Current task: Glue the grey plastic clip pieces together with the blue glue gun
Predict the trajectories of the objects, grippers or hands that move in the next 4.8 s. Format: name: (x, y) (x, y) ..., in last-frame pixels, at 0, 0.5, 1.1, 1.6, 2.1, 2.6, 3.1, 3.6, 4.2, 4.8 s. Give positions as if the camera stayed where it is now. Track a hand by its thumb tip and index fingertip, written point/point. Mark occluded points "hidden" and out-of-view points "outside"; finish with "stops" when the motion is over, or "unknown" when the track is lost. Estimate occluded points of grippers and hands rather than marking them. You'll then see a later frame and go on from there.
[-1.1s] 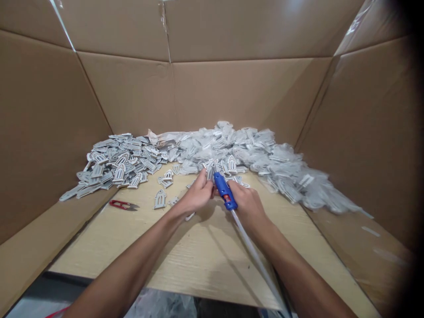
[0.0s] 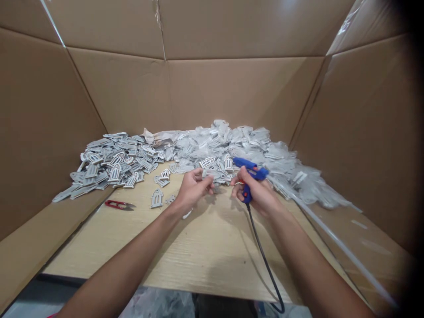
blue glue gun: (250, 169) (239, 177) (236, 179) (235, 180) (233, 183) (248, 170) (250, 172) (247, 173) (249, 173) (234, 185)
grey arched plastic clip: (211, 179) (204, 170) (206, 173) (206, 175) (206, 174) (216, 183) (221, 189) (221, 192) (190, 177) hidden
left hand: (217, 175)/(211, 178) (212, 173)/(206, 175) (212, 176)/(211, 175) (212, 176)/(211, 177) (212, 176)/(208, 179) (221, 183)/(214, 189) (225, 187)/(220, 196) (226, 191)/(220, 200) (190, 175)/(184, 179) (194, 185)/(191, 185)
right hand: (239, 165)/(236, 177) (231, 175)/(228, 194) (226, 178)/(227, 198) (225, 179)/(238, 202) (222, 184)/(231, 198) (233, 171)/(234, 183) (237, 166)/(236, 183) (234, 167)/(235, 183) (234, 168)/(234, 184) (233, 199)/(234, 196)

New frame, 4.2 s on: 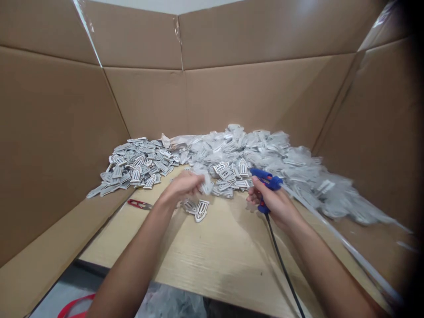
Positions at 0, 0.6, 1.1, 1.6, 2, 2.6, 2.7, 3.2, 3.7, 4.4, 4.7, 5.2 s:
blue glue gun: (266, 179) (249, 191) (246, 193) (249, 189) (252, 182) (244, 186) (243, 186) (245, 190) (245, 190) (244, 190) (238, 195) (253, 183)
grey arched plastic clip: (202, 184) (201, 182) (208, 177) (213, 180) (230, 187) (231, 191) (230, 191) (220, 180) (222, 182) (222, 182) (221, 182) (226, 181)
left hand: (204, 179)/(199, 183) (207, 189)/(205, 189) (210, 181)/(209, 185) (216, 190)/(216, 182) (233, 204)/(236, 188) (237, 205)/(240, 195) (237, 200)/(237, 195) (225, 189)/(224, 182) (227, 192)/(226, 184) (226, 190)/(229, 181) (226, 189)/(228, 183) (231, 182)/(223, 178)
right hand: (249, 174)/(250, 190) (248, 205)/(249, 203) (251, 205)/(247, 204) (248, 201)/(246, 199) (240, 185)/(240, 189) (237, 191)/(239, 195) (237, 190)/(241, 193) (233, 192)/(239, 201) (234, 191)/(239, 203) (233, 193)/(238, 202) (235, 201)/(229, 199) (239, 183)/(241, 190)

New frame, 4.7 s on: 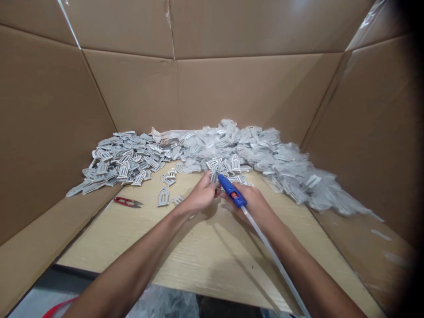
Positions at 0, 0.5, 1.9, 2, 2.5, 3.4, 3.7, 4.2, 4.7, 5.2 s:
blue glue gun: (231, 191) (246, 178) (248, 176) (248, 176) (245, 179) (255, 174) (262, 169) (258, 172) (250, 176) (256, 173)
grey arched plastic clip: (214, 178) (219, 177) (210, 170) (211, 171) (214, 173) (221, 180) (230, 195) (232, 196) (228, 195) (174, 158)
left hand: (219, 185)/(221, 179) (225, 178)/(216, 173) (218, 171)/(213, 173) (218, 173)/(214, 175) (220, 176)/(216, 177) (224, 179)/(220, 185) (235, 196)/(230, 204) (236, 198)/(233, 206) (231, 198)/(231, 202) (178, 157)/(173, 156)
right hand: (228, 197)/(222, 195) (232, 178)/(234, 186) (241, 175)/(235, 187) (240, 175)/(233, 187) (236, 178)/(232, 190) (238, 173)/(238, 183) (256, 164)/(247, 176) (246, 167)/(240, 176) (237, 174)/(235, 184) (243, 170)/(242, 178)

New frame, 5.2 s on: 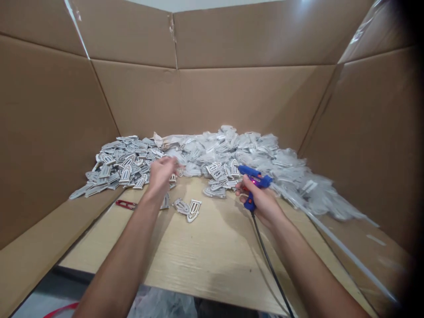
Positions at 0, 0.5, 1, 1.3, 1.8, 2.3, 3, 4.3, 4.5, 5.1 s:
blue glue gun: (254, 178) (235, 191) (234, 194) (243, 185) (244, 184) (251, 181) (239, 186) (236, 189) (237, 189) (230, 195)
grey arched plastic clip: (171, 185) (181, 185) (189, 185) (190, 172) (219, 180) (222, 186) (223, 189) (213, 181) (214, 181) (221, 186)
grey arched plastic clip: (174, 178) (187, 181) (198, 185) stops
left hand: (179, 162)/(175, 160) (178, 184)/(177, 179) (191, 193)/(193, 178) (200, 173)/(197, 171) (232, 188)/(223, 180) (233, 197)/(226, 182) (230, 200)/(232, 186) (220, 186)/(218, 175) (217, 188)/(219, 176) unknown
right hand: (242, 175)/(241, 182) (231, 202)/(234, 198) (235, 204)/(233, 202) (231, 190)/(234, 195) (226, 187)/(229, 191) (233, 182)/(236, 188) (229, 188)/(232, 191) (225, 191)/(226, 196) (225, 190)/(230, 201) (222, 200)/(221, 200)

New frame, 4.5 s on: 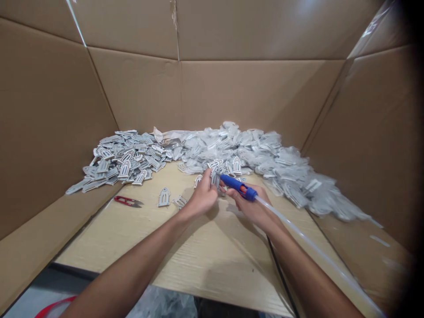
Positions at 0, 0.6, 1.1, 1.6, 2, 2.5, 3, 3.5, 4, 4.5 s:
blue glue gun: (239, 187) (232, 193) (254, 177) (262, 176) (254, 177) (247, 181) (244, 183) (243, 183) (243, 183) (232, 193)
grey arched plastic clip: (215, 178) (223, 184) (229, 189) (231, 192) (219, 178) (214, 175) stops
right hand: (227, 188)/(231, 199) (223, 198)/(222, 198) (244, 172)/(236, 183) (250, 170)/(241, 181) (243, 174)/(237, 184) (239, 180)/(233, 197) (236, 182)/(232, 200) (233, 183)/(238, 204) (233, 183)/(240, 205) (223, 199)/(227, 199)

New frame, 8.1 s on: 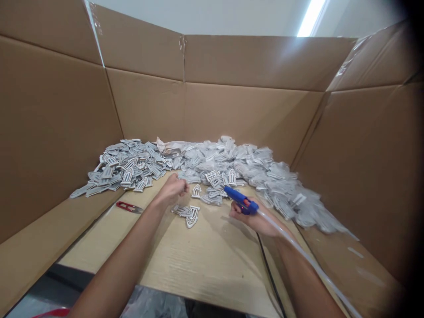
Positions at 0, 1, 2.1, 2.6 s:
blue glue gun: (241, 201) (235, 195) (231, 198) (230, 197)
grey arched plastic clip: (184, 179) (219, 193) (210, 186) (210, 186)
left hand: (188, 185)/(187, 181) (223, 196)/(219, 199) (216, 193)/(215, 185) (216, 192)/(216, 182)
right hand: (231, 215)/(237, 214) (227, 199)/(230, 200) (222, 200)/(223, 203) (221, 200)/(223, 205)

